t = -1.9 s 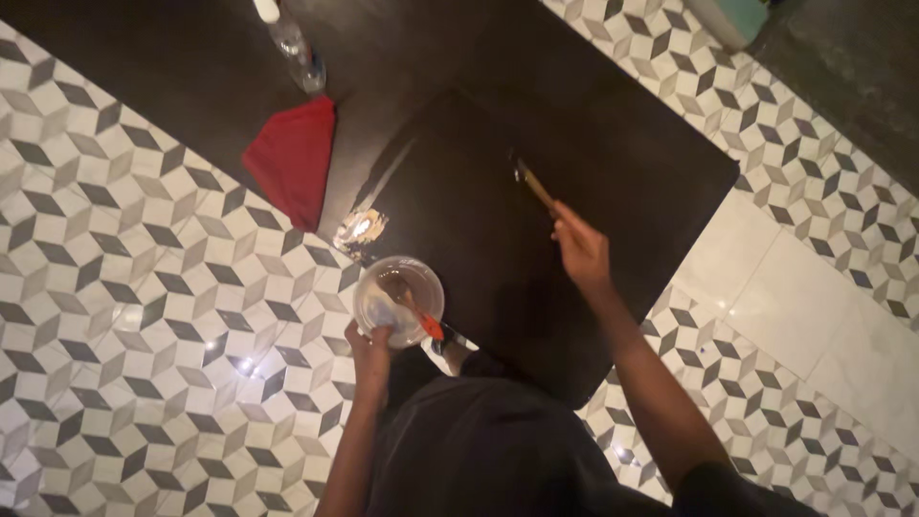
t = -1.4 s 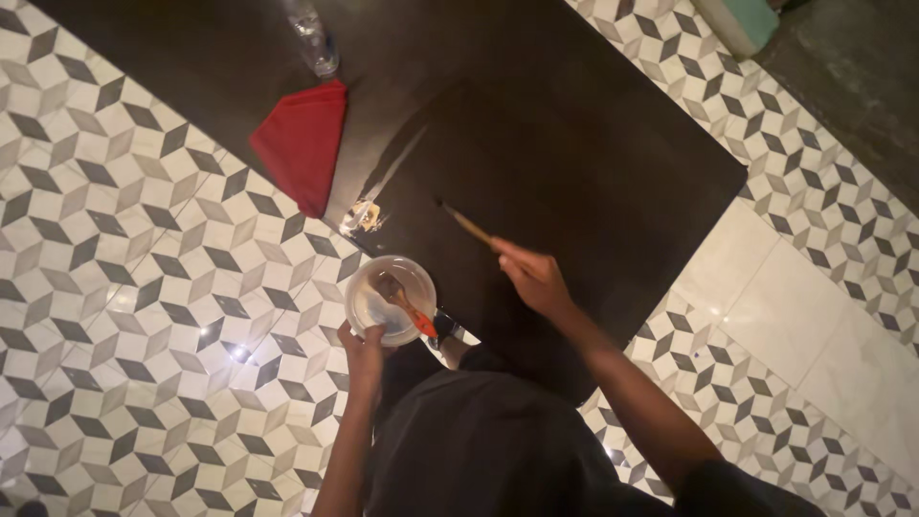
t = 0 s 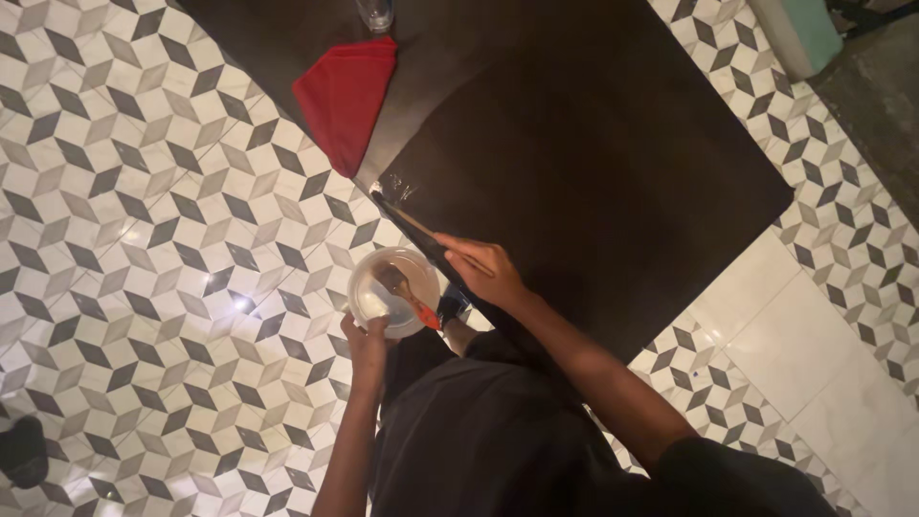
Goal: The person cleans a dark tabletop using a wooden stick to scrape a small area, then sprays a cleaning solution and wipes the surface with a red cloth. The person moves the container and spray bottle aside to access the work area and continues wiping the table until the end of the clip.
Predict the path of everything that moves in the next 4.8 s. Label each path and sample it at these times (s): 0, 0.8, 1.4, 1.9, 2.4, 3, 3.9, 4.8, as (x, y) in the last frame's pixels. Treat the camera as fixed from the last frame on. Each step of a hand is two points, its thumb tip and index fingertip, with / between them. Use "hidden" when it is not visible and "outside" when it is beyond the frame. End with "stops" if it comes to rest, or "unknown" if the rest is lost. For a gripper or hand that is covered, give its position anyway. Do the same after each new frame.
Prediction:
clear plastic container: (393, 293) (423, 290) (444, 282) (507, 239) (499, 123) (476, 56) outside outside
wooden-handled brush: (416, 225) (521, 288) (617, 264) (643, 254) (532, 126) (515, 86) outside outside
spray bottle with white and red trigger: (375, 13) (375, 13) (375, 13) (375, 13) (375, 13) (375, 13) (375, 13) (454, 26)
red cloth: (345, 101) (345, 101) (345, 101) (345, 101) (345, 101) (345, 101) (398, 131) (371, 116)
left hand: (382, 317)/(357, 310) (391, 311)/(364, 304) (400, 301)/(374, 291) (443, 267)/(427, 248) (447, 229)/(431, 205) (424, 173)/(415, 160) (400, 182)/(375, 167) (369, 159)/(378, 153)
right hand: (450, 256)/(440, 235) (509, 313)/(500, 293) (566, 285)/(557, 264) (541, 298)/(536, 281) (488, 247)/(519, 219) (506, 187)/(510, 179) (488, 63)/(477, 65) (443, 55)/(467, 24)

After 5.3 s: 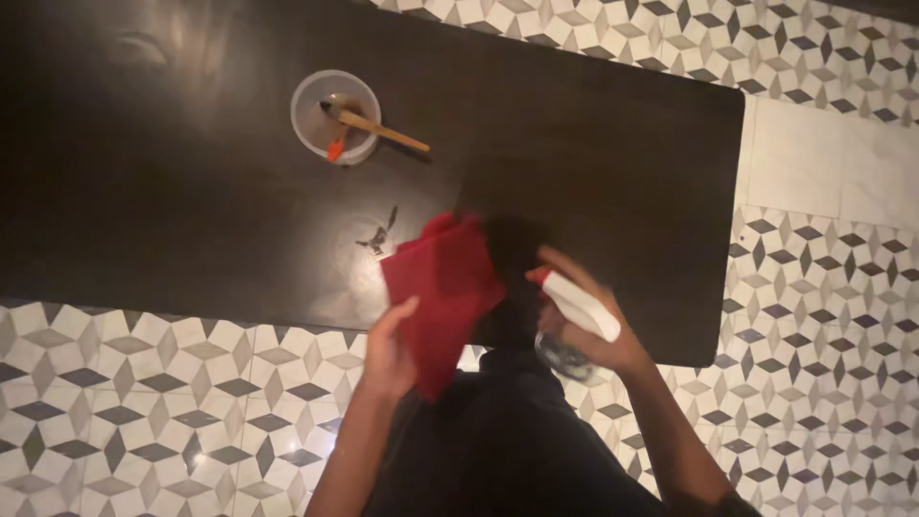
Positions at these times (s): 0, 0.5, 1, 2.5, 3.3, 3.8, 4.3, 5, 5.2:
spray bottle with white and red trigger: (574, 325) (557, 358) (519, 347) (550, 343) (544, 345) (486, 345) (364, 277) (294, 238) (294, 238)
red cloth: (441, 292) (492, 289) (496, 289) (453, 285) (440, 272) (399, 303) (321, 398) (375, 368) (421, 352)
left hand: (410, 301)/(431, 285) (517, 277)/(517, 251) (448, 274)/(493, 257) (474, 299)/(464, 270) (463, 294)/(447, 258) (430, 316)/(356, 265) (359, 376)/(278, 372) (346, 347)/(362, 324) (374, 307)/(412, 296)
right hand: (553, 322)/(550, 258) (540, 369)/(515, 317) (507, 359)/(480, 308) (537, 352)/(522, 322) (528, 353)/(520, 331) (473, 356)/(458, 314) (336, 279)/(336, 232) (407, 280)/(398, 273) (465, 317)/(442, 319)

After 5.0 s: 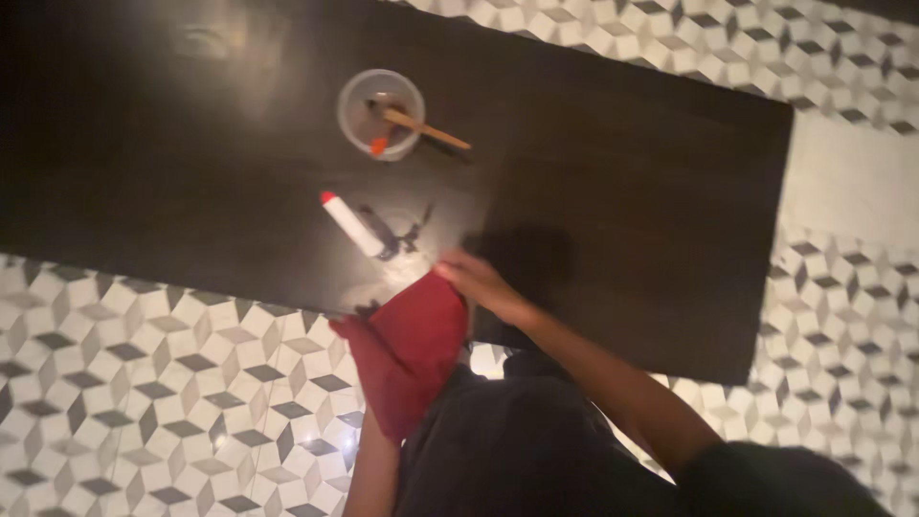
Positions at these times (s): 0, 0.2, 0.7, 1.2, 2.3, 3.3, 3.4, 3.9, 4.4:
red cloth: (406, 349) (447, 337) (514, 308) (525, 264) (528, 223) (530, 198) (511, 195) (519, 234) (488, 267)
left hand: (379, 330)/(396, 310) (408, 293)/(444, 285) (476, 273)/(485, 269) (473, 290)/(486, 289) (436, 322)/(428, 260) stops
right hand: (441, 270)/(433, 263) (496, 309)/(473, 310) (552, 318)/(545, 302) (585, 312)/(574, 300) (484, 228)/(512, 187) (501, 182)/(523, 152) (482, 183)/(500, 152) (485, 236)/(514, 193) (459, 271)/(464, 233)

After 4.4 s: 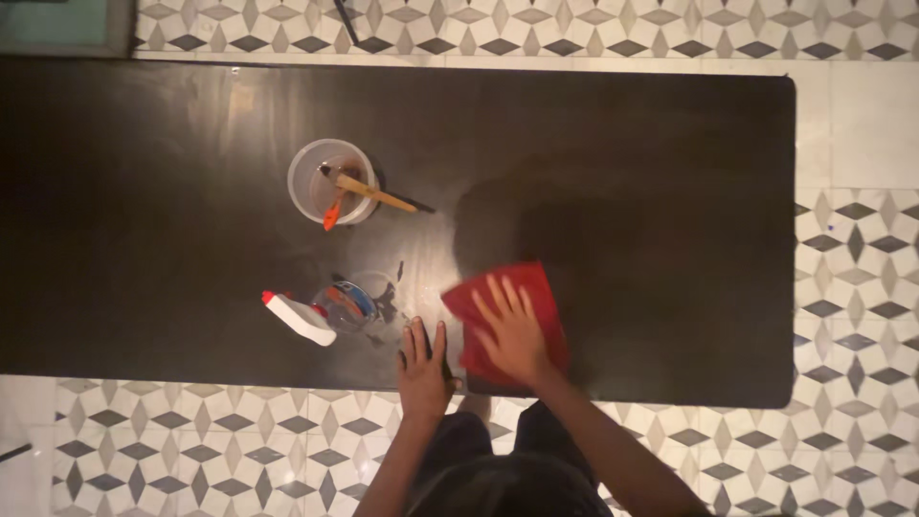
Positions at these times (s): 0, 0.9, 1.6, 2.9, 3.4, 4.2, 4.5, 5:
red cloth: (507, 323) (558, 373) (571, 320) (686, 323) (695, 357) (728, 323) (729, 309) (660, 320)
left hand: (458, 383)/(439, 321) (466, 386)/(446, 327) (468, 390)/(449, 330) (538, 384)/(528, 321) (551, 385)/(538, 322) (559, 379)/(525, 324) (543, 382)/(501, 331) (539, 386)/(498, 334)
right hand: (477, 332)/(476, 292) (529, 385)/(534, 344) (537, 315)/(562, 278) (656, 305)/(687, 281) (665, 352)/(694, 326) (693, 315)/(714, 281) (690, 302)/(724, 260) (626, 322)/(635, 282)

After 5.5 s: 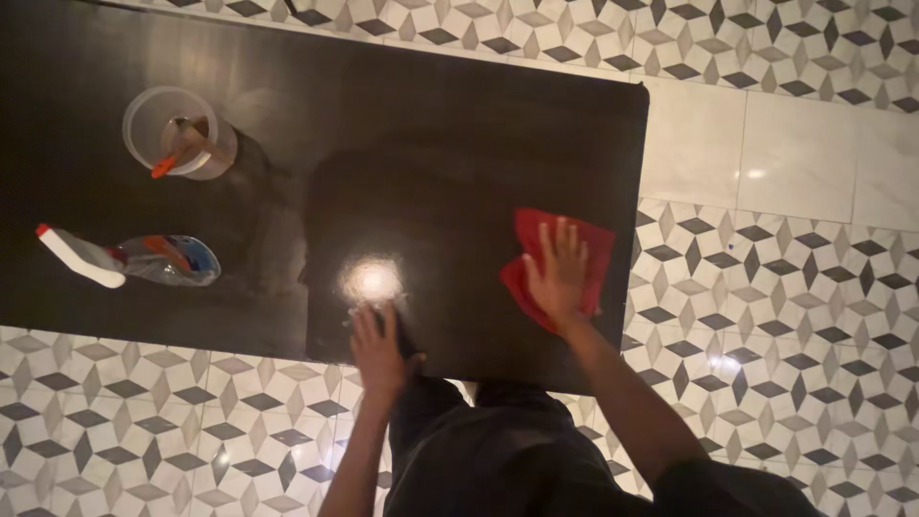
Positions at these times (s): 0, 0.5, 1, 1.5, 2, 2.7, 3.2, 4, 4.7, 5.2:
red cloth: (557, 267) (593, 268) (545, 257) (586, 221) (584, 247) (536, 254) (469, 222) (432, 225) (396, 203) (403, 208)
left hand: (423, 356)/(385, 301) (444, 342)/(417, 284) (441, 340)/(415, 280) (477, 312)/(458, 248) (436, 314)/(409, 254) (402, 324)/(366, 266) (388, 327)/(354, 271) (380, 340)/(349, 286) (378, 358)/(354, 301) (372, 365)/(356, 309)
right hand: (527, 256)/(546, 223) (564, 257)/(586, 225) (514, 259)/(524, 221) (557, 207)/(579, 176) (556, 240)/(571, 206) (508, 253)/(518, 215) (437, 228)/(444, 189) (402, 236)/(401, 198) (367, 212)/(366, 175) (373, 212)/(373, 173)

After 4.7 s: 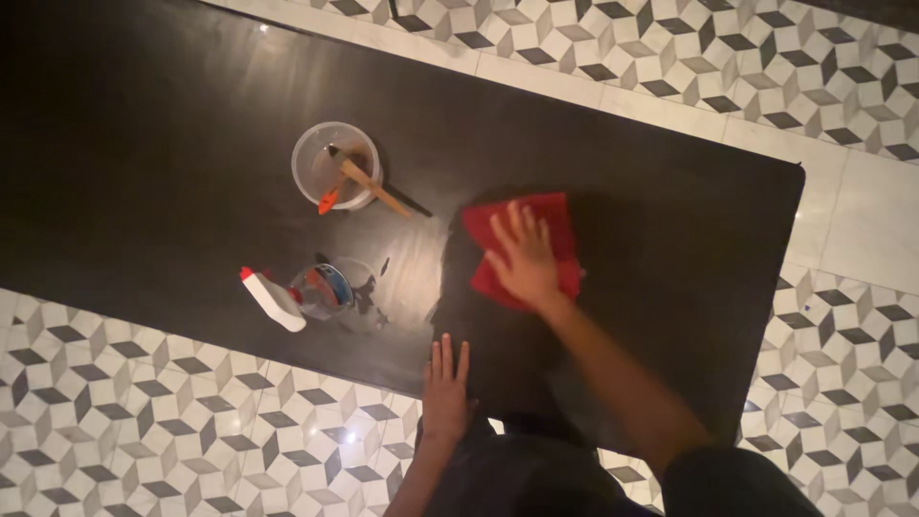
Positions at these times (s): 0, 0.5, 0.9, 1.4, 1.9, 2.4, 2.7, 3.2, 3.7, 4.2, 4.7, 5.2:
red cloth: (523, 250) (527, 255) (493, 344) (479, 352) (502, 383) (576, 416) (607, 403) (689, 453) (692, 441) (690, 445) (700, 433) (711, 412)
left hand: (478, 402)/(462, 342) (472, 408)/(465, 351) (468, 430)/(461, 389) (435, 434)/(416, 397) (425, 441)/(406, 404) (480, 429)/(470, 391) (518, 435)/(493, 388) (523, 433)/(495, 386) (522, 429)/(497, 384) (523, 431)/(498, 385) (556, 436)/(526, 382) (557, 440)/(530, 386)
right hand: (489, 253)/(496, 217) (493, 254)/(502, 216) (469, 372)/(457, 331) (447, 371)/(442, 334) (466, 398)/(468, 358) (548, 440)/(551, 397) (570, 397)/(594, 364) (657, 443)/(689, 420) (663, 426)/(695, 404) (652, 435)/(708, 413) (679, 416)/(711, 392) (683, 402)/(719, 368)

